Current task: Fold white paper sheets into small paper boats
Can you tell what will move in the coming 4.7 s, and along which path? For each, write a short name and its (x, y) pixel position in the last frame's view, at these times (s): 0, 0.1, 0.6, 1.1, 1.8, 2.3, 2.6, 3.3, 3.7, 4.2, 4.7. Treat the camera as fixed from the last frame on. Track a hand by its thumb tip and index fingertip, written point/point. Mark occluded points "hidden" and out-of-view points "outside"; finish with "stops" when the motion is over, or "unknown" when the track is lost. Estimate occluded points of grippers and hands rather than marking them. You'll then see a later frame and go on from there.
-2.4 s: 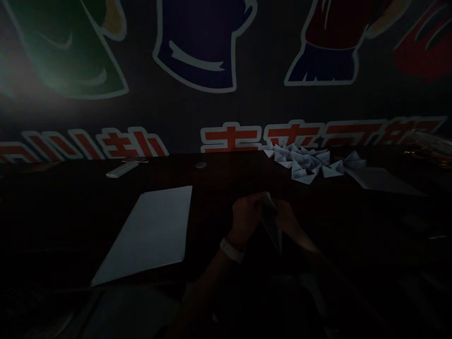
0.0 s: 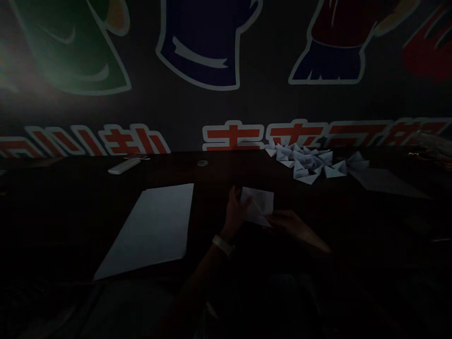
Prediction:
folded white paper boat: (258, 205) (259, 214) (253, 215) (254, 219) (252, 221) (255, 223) (254, 222) (255, 224) (255, 222) (257, 219) (258, 219)
left hand: (252, 198)/(242, 188) (255, 207)/(248, 193) (257, 222)/(255, 206) (256, 218)/(253, 205) (260, 235)/(259, 217) (248, 234)/(255, 226) (243, 228)/(249, 226) (239, 213)/(237, 215) (243, 212)/(240, 208) (264, 233)/(257, 212) (263, 233)/(257, 213)
right hand: (268, 218)/(264, 220) (264, 220)/(262, 216) (259, 222)/(255, 207) (254, 234)/(254, 211) (260, 251)/(259, 214) (264, 248)/(263, 216) (270, 227)/(262, 223) (266, 212)/(267, 215) stops

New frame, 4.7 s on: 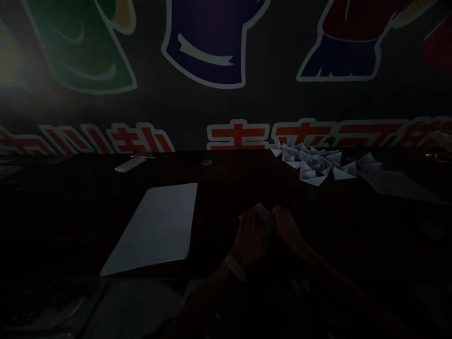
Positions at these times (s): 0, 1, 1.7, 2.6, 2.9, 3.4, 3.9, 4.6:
folded white paper boat: (262, 220) (264, 221) (265, 224) (267, 262) (267, 253) (270, 205) (264, 208) (259, 202)
left hand: (267, 235)/(261, 214) (269, 236)/(263, 215) (266, 221)/(265, 209) (248, 282)/(257, 261) (244, 248)/(257, 244) (272, 206)/(266, 184) (257, 218)/(267, 210) (249, 205)/(247, 208)
right hand: (273, 215)/(271, 218) (280, 218)/(279, 217) (272, 250)/(271, 221) (283, 275)/(276, 249) (281, 267)/(270, 253) (275, 202)/(271, 203) (280, 217)/(274, 199) (271, 202)/(270, 206)

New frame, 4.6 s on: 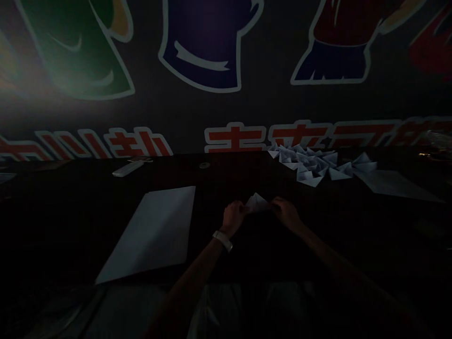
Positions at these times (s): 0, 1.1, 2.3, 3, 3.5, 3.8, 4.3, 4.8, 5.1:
folded white paper boat: (257, 204) (255, 205) (258, 200) (257, 198) (264, 192) (263, 193) (258, 194) (255, 188) (253, 188)
left hand: (248, 208)/(245, 210) (244, 207)/(245, 202) (255, 206)/(251, 197) (257, 203)/(252, 204) (249, 190)/(249, 191) (249, 191)/(249, 194) (264, 200)/(260, 200) (259, 195)/(259, 198) (257, 194)/(258, 199)
right hand: (269, 204)/(268, 208) (265, 201)/(269, 205) (265, 198)/(265, 200) (265, 198)/(264, 199) (272, 193)/(272, 198) (271, 193)/(272, 198) (268, 195)/(268, 199) (260, 196)/(259, 201) (268, 192)/(263, 196)

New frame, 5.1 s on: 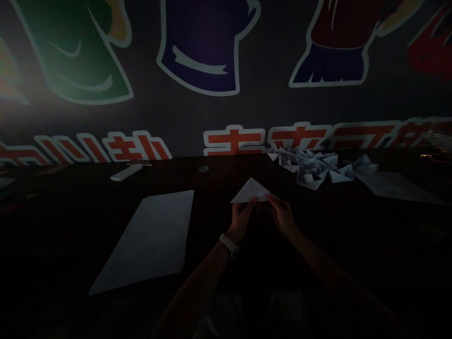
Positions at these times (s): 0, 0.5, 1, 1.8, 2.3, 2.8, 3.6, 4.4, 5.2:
folded white paper boat: (252, 192) (251, 192) (259, 197) (264, 202) (262, 201) (267, 204) (261, 204) (257, 218) (254, 218)
left hand: (257, 198)/(258, 203) (254, 198)/(257, 206) (251, 195)/(254, 199) (268, 212)/(265, 195) (259, 206)/(257, 190) (261, 205)/(266, 197) (258, 201)/(258, 205) (258, 229)/(258, 211) (248, 226)/(255, 224)
right hand: (268, 196)/(262, 201) (269, 198)/(266, 201) (266, 201)/(266, 200) (264, 206)/(267, 200) (272, 204)/(265, 193) (277, 203)/(269, 195) (269, 200)/(267, 193) (269, 223)/(260, 221) (265, 224)/(259, 224)

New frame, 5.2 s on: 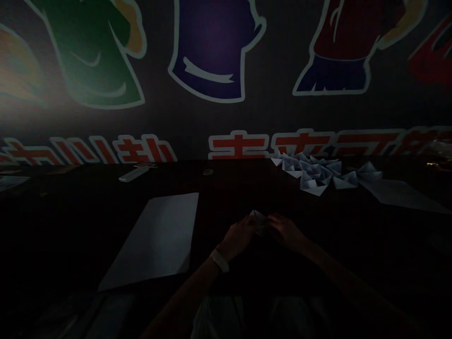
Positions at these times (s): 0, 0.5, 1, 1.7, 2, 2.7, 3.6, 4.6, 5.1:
folded white paper boat: (258, 222) (258, 222) (264, 217) (260, 224) (260, 223) (262, 219) (265, 220) (266, 225) (267, 229)
left hand: (252, 230)/(259, 228) (254, 221)/(253, 206) (264, 218)/(264, 206) (258, 216)/(258, 212) (249, 217)/(250, 212) (249, 217)/(254, 216) (253, 217)/(253, 213) (255, 216)/(255, 218) (258, 219)/(259, 223)
right hand: (269, 228)/(262, 228) (262, 219)/(260, 203) (267, 212)/(266, 209) (270, 216)/(267, 213) (275, 218)/(268, 215) (275, 220)/(270, 218) (276, 221)/(273, 220) (275, 220)/(270, 217) (271, 220)/(269, 221)

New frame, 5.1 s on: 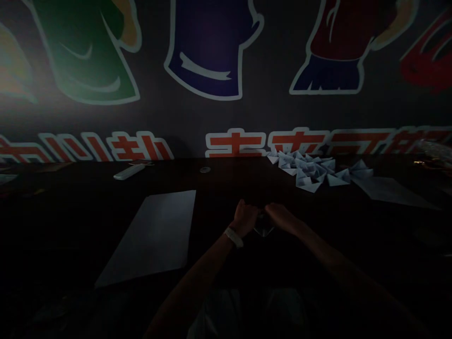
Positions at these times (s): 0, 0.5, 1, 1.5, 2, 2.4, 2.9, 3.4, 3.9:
folded white paper boat: (263, 224) (262, 223) (264, 216) (256, 219) (257, 216) (259, 218) (263, 210) (250, 206) (254, 206)
left hand: (255, 214)/(256, 219) (254, 213)/(255, 218) (262, 237)/(265, 232) (260, 238)/(266, 231) (249, 218)/(253, 215) (250, 204)/(252, 204) (264, 214)/(263, 206) (247, 221)/(250, 217) (244, 222)/(245, 224)

